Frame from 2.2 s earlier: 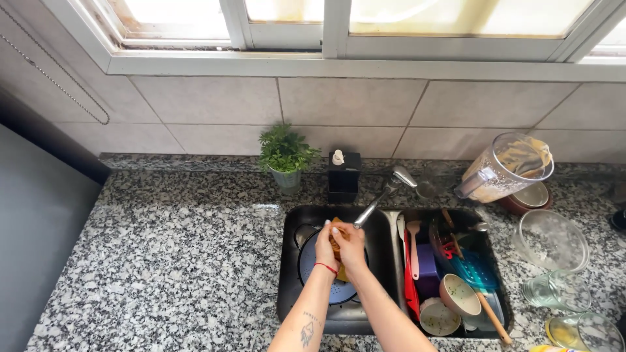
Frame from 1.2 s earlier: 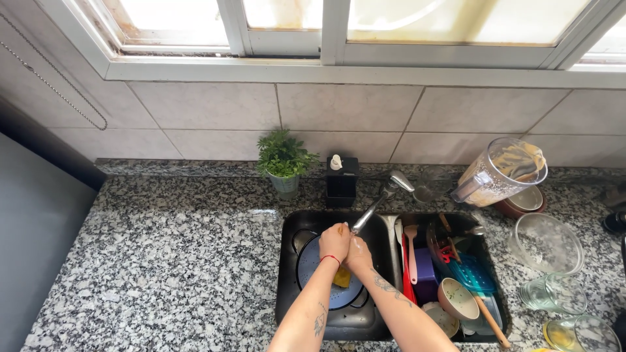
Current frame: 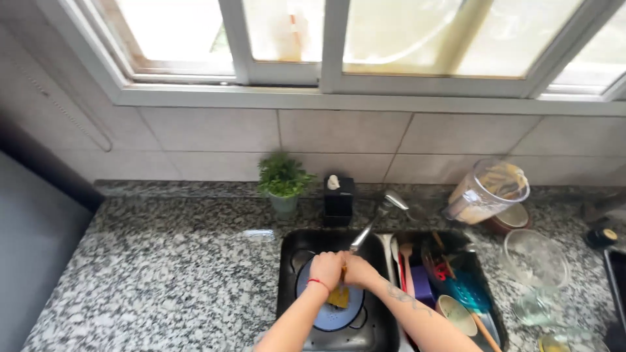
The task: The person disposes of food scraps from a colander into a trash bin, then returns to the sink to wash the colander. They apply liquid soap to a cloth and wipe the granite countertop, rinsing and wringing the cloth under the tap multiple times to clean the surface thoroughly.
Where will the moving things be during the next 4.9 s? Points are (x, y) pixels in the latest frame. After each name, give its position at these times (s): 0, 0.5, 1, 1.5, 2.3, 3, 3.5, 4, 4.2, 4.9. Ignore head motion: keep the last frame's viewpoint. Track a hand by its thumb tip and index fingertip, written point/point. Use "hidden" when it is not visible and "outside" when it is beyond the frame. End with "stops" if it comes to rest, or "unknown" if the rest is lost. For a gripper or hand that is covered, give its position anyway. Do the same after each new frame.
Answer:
orange cloth: (343, 269) (335, 266) (328, 256) hidden hidden hidden (324, 279) (329, 292) (290, 276) outside
left hand: (338, 260)/(340, 260) (343, 284)/(336, 263) (328, 258)/(321, 250) (349, 242)/(354, 240) (340, 283)/(338, 287) (327, 285)/(324, 283) (324, 286)/(325, 287) (313, 278)/(313, 274) (276, 260)/(275, 258) (133, 347)/(125, 328)
right hand: (340, 279)/(340, 269) (343, 269)/(338, 257) (318, 274)/(322, 254) (351, 275)/(353, 270) (326, 325)/(340, 313) (328, 282)/(334, 274) (327, 275)/(325, 269) (318, 325)/(329, 291) (311, 313)/(318, 278) (171, 316)/(157, 308)

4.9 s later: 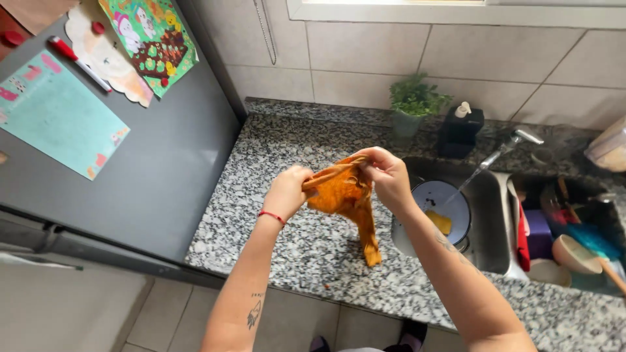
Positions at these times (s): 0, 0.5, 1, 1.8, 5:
orange cloth: (344, 196) (262, 220) (279, 230) (304, 247) (337, 170)
left hand: (319, 188)/(314, 174) (243, 188)/(249, 188) (235, 229)/(242, 219) (306, 221)/(318, 225) unknown
right hand: (360, 162)/(353, 153) (339, 210)/(333, 200) (307, 252)/(320, 234) (306, 248)/(314, 214) (327, 160)/(336, 148)

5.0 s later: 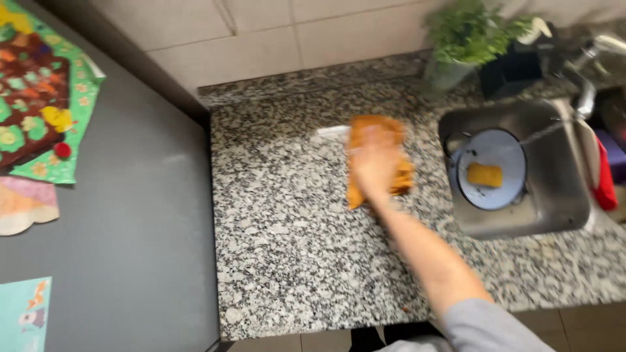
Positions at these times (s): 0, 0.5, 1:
orange cloth: (379, 159) (393, 182) (502, 287)
right hand: (360, 148)/(369, 129) (372, 173)/(359, 164) (480, 296)/(472, 270)

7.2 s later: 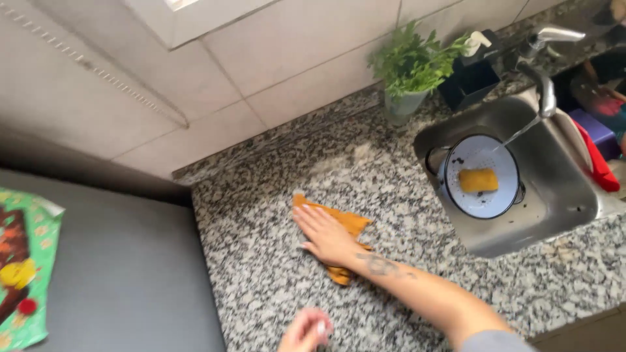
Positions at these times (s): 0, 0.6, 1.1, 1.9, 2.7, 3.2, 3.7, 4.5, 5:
orange cloth: (335, 233) (293, 182) (390, 141) (368, 228) (557, 269) (302, 349) (545, 240) (573, 249) (592, 236)
green herbs in a cup: (413, 76) (411, 70) (344, 85) (378, 109) (404, 88) stops
right hand: (300, 245)/(294, 214) (311, 183)/(314, 159) (382, 116)/(372, 105) (354, 229)/(350, 208) (534, 285)/(557, 264) outside (598, 288)/(585, 256) outside outside

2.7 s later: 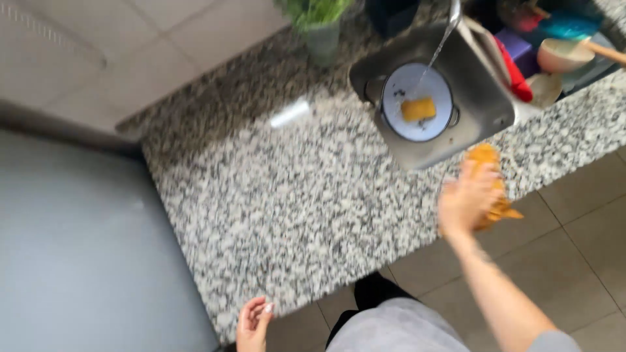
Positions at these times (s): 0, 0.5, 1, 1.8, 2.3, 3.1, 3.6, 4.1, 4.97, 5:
orange cloth: (486, 186) (268, 284) (475, 165) (487, 167) (490, 144) (464, 139) (456, 171) (459, 178) (467, 190) (467, 190)
left hand: (271, 309)/(264, 299) outside (416, 293)/(413, 286) (620, 128)/(586, 116) outside (503, 162)/(522, 150) (519, 213)/(510, 185) (534, 176)/(517, 158) outside outside
right hand: (444, 186)/(461, 164) (261, 338)/(240, 326) (499, 182)/(489, 158) (606, 124)/(583, 114) outside outside (590, 168)/(582, 140) outside outside outside

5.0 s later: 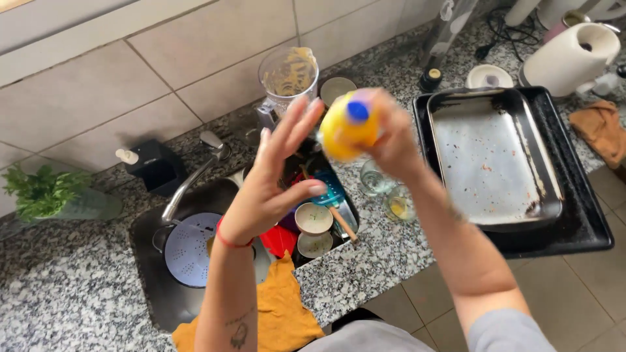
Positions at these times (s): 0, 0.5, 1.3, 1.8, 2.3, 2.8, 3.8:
yellow bottle with blue cap: (349, 125) (400, 69) (300, 130) stops
yellow sponge: (211, 246) (211, 246) (212, 250) (214, 239) (228, 221) (211, 184) (192, 290)
black soap dispenser with white pump: (155, 166) (155, 166) (155, 166) (155, 166) (155, 166) (153, 169) (158, 261)
left hand: (326, 186)/(308, 112) (202, 327)/(200, 315) (167, 310)/(173, 299) (132, 351)/(143, 338) (150, 287)/(153, 276) (136, 174)/(113, 144) (135, 292)/(116, 262)
right hand: (343, 140)/(353, 104) (399, 43)/(409, 42) (209, 263)/(191, 251) (195, 251)/(202, 249) (201, 240)/(209, 224) (179, 176)/(187, 179) (143, 292)/(139, 258)

